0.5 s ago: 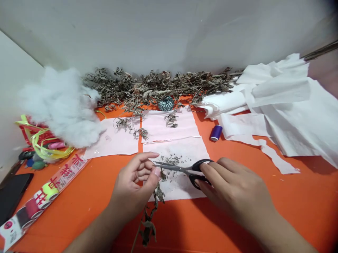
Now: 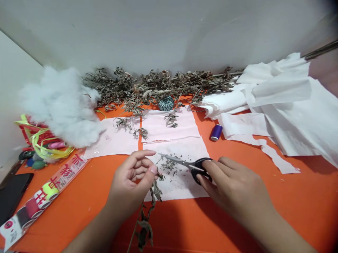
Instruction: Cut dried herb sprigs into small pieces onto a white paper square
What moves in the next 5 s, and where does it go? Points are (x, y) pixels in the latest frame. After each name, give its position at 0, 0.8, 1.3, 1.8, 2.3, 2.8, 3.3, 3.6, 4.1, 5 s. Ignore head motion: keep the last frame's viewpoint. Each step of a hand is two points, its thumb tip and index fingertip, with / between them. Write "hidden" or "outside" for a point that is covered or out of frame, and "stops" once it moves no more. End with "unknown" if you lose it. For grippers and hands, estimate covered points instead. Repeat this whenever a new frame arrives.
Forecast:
black-handled scissors: (187, 164) (196, 160) (202, 154) (200, 154) (198, 155) (202, 159) (214, 155) (220, 151) (216, 152) (216, 149)
long dried herb sprig: (147, 214) (161, 221) (123, 156) (118, 165) stops
left hand: (155, 166)/(153, 155) (167, 173)/(168, 161) (125, 162)/(122, 152) unknown
right hand: (203, 169)/(206, 174) (187, 169)/(181, 175) (193, 162)/(186, 169) (191, 161)/(186, 169) (190, 165)/(186, 171) (188, 172)/(185, 174) (202, 164)/(194, 170) (211, 160)/(199, 167) (207, 160)/(195, 168) (210, 157)/(198, 166)

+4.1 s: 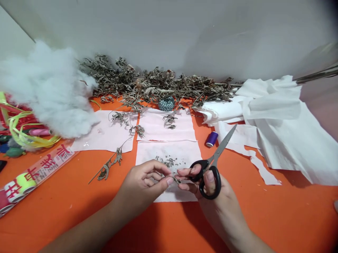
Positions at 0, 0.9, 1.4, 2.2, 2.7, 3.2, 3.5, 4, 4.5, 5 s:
black-handled scissors: (214, 159) (215, 156) (213, 156) (208, 155) (208, 155) (213, 155) (215, 157) (211, 159) (215, 159) (214, 158)
left hand: (173, 180)/(168, 176) (171, 180)/(173, 171) (174, 182)/(177, 183) (173, 182)/(175, 184) (172, 181)/(174, 182) (169, 180)/(173, 179) (168, 181)/(173, 181) (166, 176)/(175, 170) (170, 179)/(172, 180) (172, 182)/(174, 182)

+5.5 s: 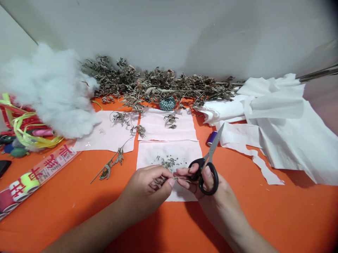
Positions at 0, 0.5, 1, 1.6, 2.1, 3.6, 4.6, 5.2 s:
black-handled scissors: (208, 157) (185, 172) (178, 177) (176, 180) stops
small dried herb piece: (173, 179) (166, 173) stops
left hand: (172, 181)/(173, 187) (164, 169)/(166, 176) (163, 170)/(164, 175) (164, 172)/(166, 175) (163, 170)/(168, 172) (163, 170)/(163, 175) (163, 170)/(164, 175) (163, 169)/(165, 173)
right hand: (204, 164)/(191, 172) (186, 186)/(192, 187) (185, 188)/(189, 187) (176, 192)/(191, 193) (178, 188)/(195, 194) (175, 195)/(193, 195) (175, 197)/(192, 195) (178, 195)/(193, 196)

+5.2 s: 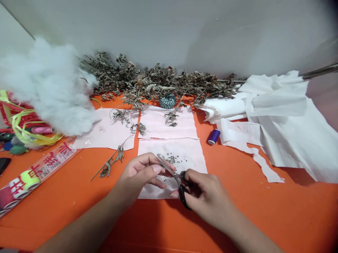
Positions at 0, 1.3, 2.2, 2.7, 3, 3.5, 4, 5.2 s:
black-handled scissors: (176, 176) (175, 178) (175, 179) (176, 179) (175, 177) (175, 177) (175, 179) (183, 169)
right hand: (178, 192)/(194, 194) (176, 196)/(192, 194) (174, 201)/(193, 196) (174, 201)/(191, 196) (177, 194)/(193, 196) (177, 196)/(192, 196) (176, 199)/(192, 196) (179, 181)/(198, 187)

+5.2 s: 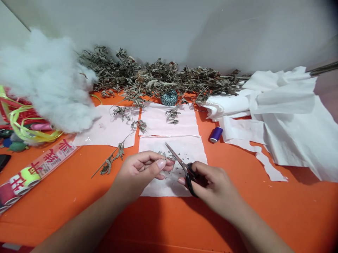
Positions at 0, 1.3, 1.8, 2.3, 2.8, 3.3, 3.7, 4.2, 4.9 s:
black-handled scissors: (184, 167) (181, 172) (181, 172) (181, 172) (181, 173) (181, 172) (181, 171) (185, 169) (179, 170)
small dried herb piece: (166, 162) (164, 165) (167, 168) (167, 168) (164, 168) (166, 168) (168, 167) (168, 163) (167, 167)
left hand: (169, 160)/(169, 164) (166, 166)/(167, 172) (167, 166)/(171, 173) (166, 166)/(168, 173) (164, 168)/(168, 174) (165, 167)/(168, 173) (166, 166)/(173, 170) (165, 161)/(170, 163) (165, 164)/(169, 167)
right hand: (181, 179)/(200, 185) (188, 185)/(199, 187) (188, 185)/(200, 188) (188, 186)/(198, 188) (186, 188)/(197, 187) (189, 187)/(198, 187) (187, 184)/(200, 186) stops

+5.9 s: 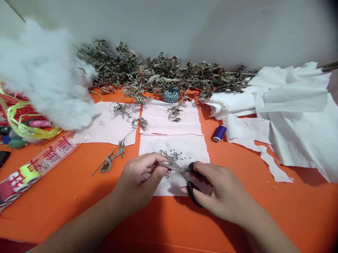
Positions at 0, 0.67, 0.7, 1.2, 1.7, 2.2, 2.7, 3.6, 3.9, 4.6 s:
black-handled scissors: (182, 171) (186, 169) (186, 169) (184, 171) (186, 173) (187, 171) (189, 164) stops
left hand: (166, 165)/(169, 169) (167, 163)/(170, 169) (167, 163)/(171, 168) (165, 165)/(170, 169) (168, 167)/(173, 174) (168, 164)/(170, 173) (171, 177)/(177, 179) (167, 169)/(174, 168) stops
right hand: (192, 186)/(201, 186) (193, 183)/(205, 187) (194, 183)/(205, 186) (196, 185)/(204, 187) (195, 187)/(209, 190) (198, 181)/(208, 189) (202, 177)/(211, 179) (208, 175)/(214, 176) (206, 177)/(213, 176) (205, 175)/(208, 168)

